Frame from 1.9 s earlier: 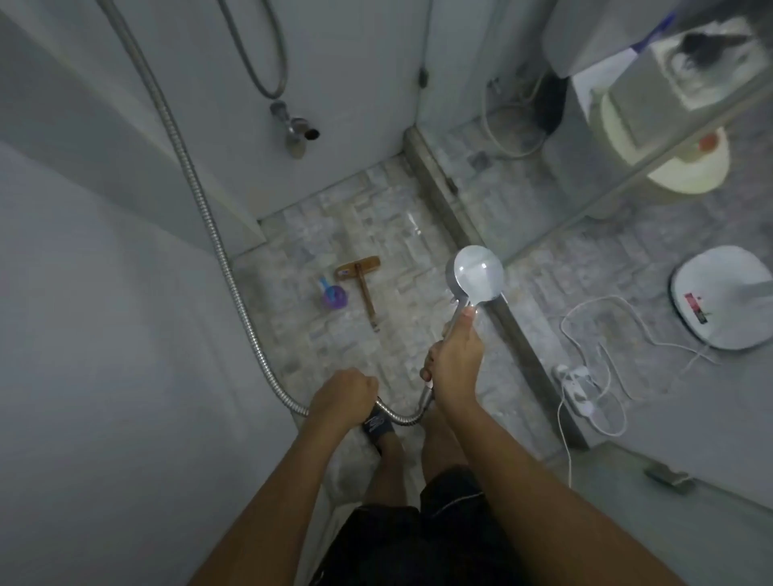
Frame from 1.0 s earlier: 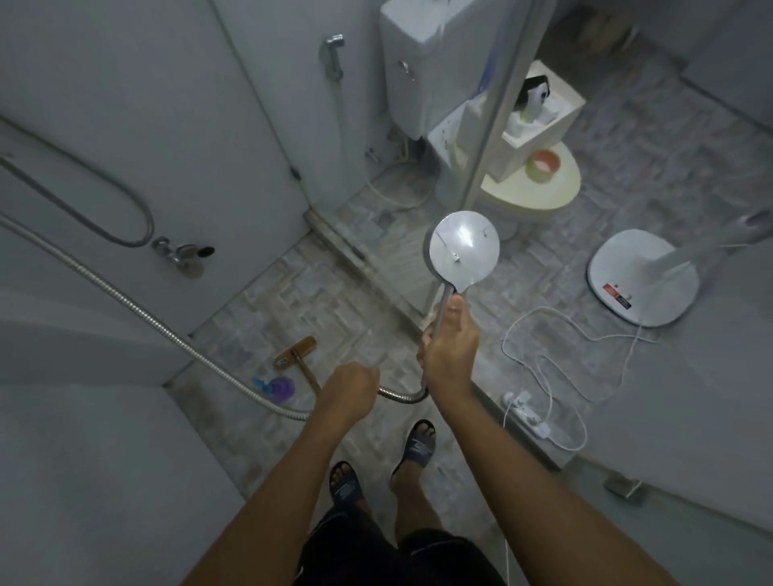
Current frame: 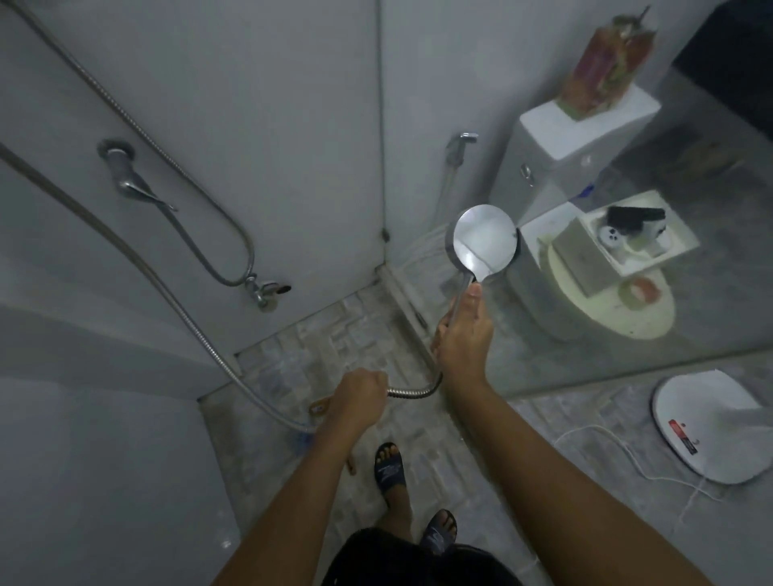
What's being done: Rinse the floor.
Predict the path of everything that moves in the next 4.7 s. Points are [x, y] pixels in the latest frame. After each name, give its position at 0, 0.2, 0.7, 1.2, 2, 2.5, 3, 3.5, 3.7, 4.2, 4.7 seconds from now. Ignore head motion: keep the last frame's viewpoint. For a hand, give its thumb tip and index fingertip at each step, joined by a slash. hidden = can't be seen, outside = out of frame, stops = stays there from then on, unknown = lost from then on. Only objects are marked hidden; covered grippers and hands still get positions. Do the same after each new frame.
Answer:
chrome handheld shower head: [482, 250] [459, 205] [398, 192] [337, 194] [313, 217] [222, 231] [128, 363] [88, 498] [80, 535] outside outside
flexible metal shower hose: [187, 320] [177, 288] [171, 262] [141, 268] [137, 287] [131, 314] [67, 380] outside [3, 512] outside outside
left hand: [380, 373]/[378, 395] [355, 343]/[362, 359] [337, 327]/[343, 348] [316, 329]/[321, 345] [295, 350]/[308, 369] [227, 390]/[241, 410] [140, 526]/[143, 565] outside outside outside outside
right hand: [477, 283]/[449, 302] [453, 239]/[429, 261] [405, 214]/[390, 243] [347, 213]/[344, 244] [322, 233]/[315, 266] [235, 255]/[231, 286] [140, 395]/[143, 426] [86, 544]/[98, 577] [88, 575]/outside outside outside

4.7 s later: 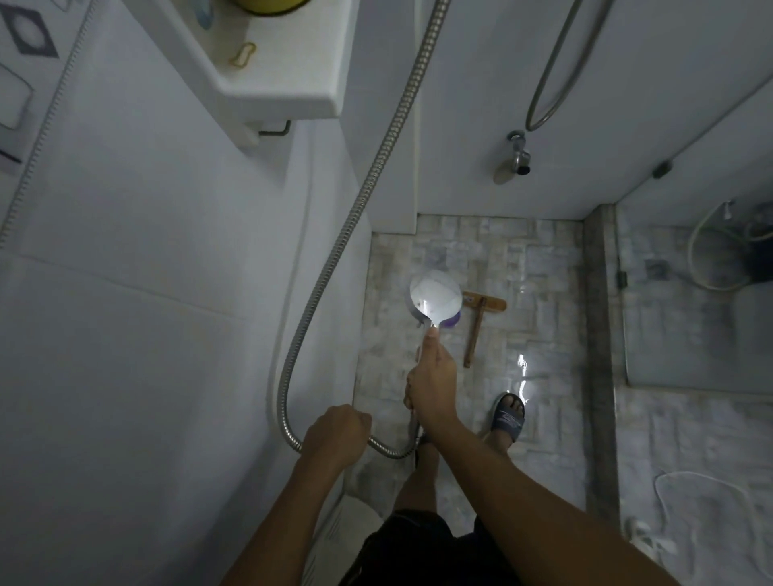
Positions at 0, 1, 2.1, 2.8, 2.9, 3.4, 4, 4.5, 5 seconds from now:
chrome handheld shower head: [435, 302] [497, 231] [558, 209] [743, 427] outside outside outside outside outside
flexible metal shower hose: [348, 227] [383, 173] [416, 126] [497, 201] [522, 203] [645, 195] [663, 52] outside outside
left hand: [362, 409]/[356, 437] [382, 347]/[378, 379] [391, 309]/[383, 341] [534, 418]/[520, 443] [561, 435]/[542, 457] [682, 470]/[653, 472] [648, 366]/[618, 381] [543, 279]/[523, 297] [563, 240]/[547, 254]
right hand: [436, 329]/[422, 364] [486, 270]/[461, 304] [540, 243]/[496, 264] [722, 444]/[653, 442] [763, 482]/[688, 472] outside outside outside/[740, 276] outside

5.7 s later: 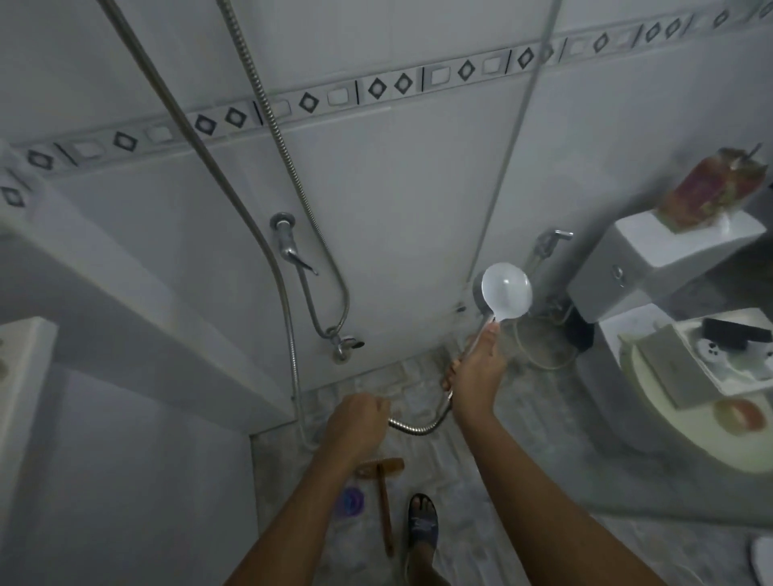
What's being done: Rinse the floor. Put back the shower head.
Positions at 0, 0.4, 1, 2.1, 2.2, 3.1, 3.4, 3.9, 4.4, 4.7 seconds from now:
chrome handheld shower head: [502, 298] [413, 284] [355, 282] [385, 153] [382, 152] [385, 138] [392, 27] hidden hidden hidden
flexible metal shower hose: [268, 254] [257, 258] [228, 277] [206, 189] [204, 188] [184, 146] [116, 25] outside outside outside
left hand: [377, 399]/[374, 428] [335, 393]/[333, 416] [288, 405]/[290, 430] [315, 257]/[318, 289] [311, 257]/[316, 288] [282, 261]/[287, 291] [251, 171]/[256, 207] outside unknown
right hand: [495, 322]/[467, 351] [412, 303]/[396, 333] [358, 299]/[346, 330] [376, 179]/[365, 210] [372, 181]/[362, 209] [364, 174]/[351, 197] [365, 91]/[339, 91] unknown

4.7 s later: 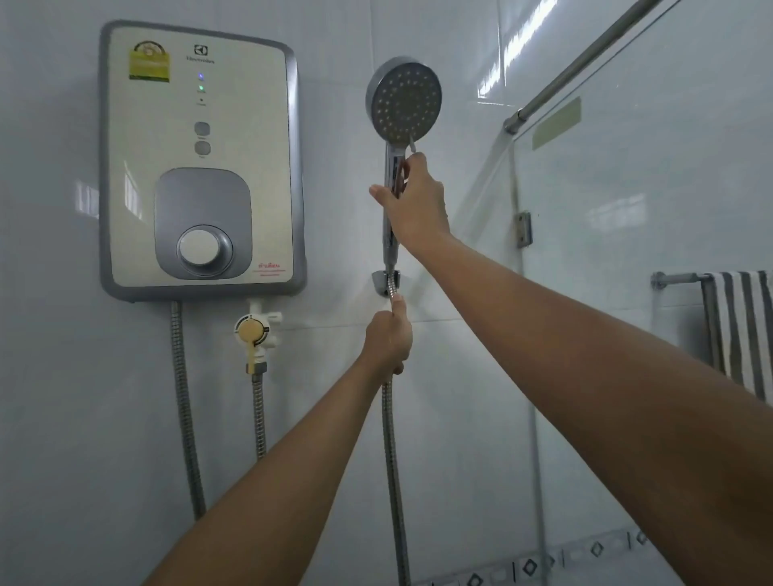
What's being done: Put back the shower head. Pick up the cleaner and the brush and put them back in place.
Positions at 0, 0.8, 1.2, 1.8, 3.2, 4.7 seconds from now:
chrome handheld shower head: [402, 121] [399, 162] hidden hidden hidden hidden
flexible metal shower hose: [390, 447] [387, 517] outside hidden hidden hidden
left hand: [398, 292]/[401, 332] [420, 376]/[399, 378] outside/[311, 562] outside unknown
right hand: [377, 183]/[400, 177] [395, 242]/[406, 232] [341, 464]/[344, 458] outside unknown

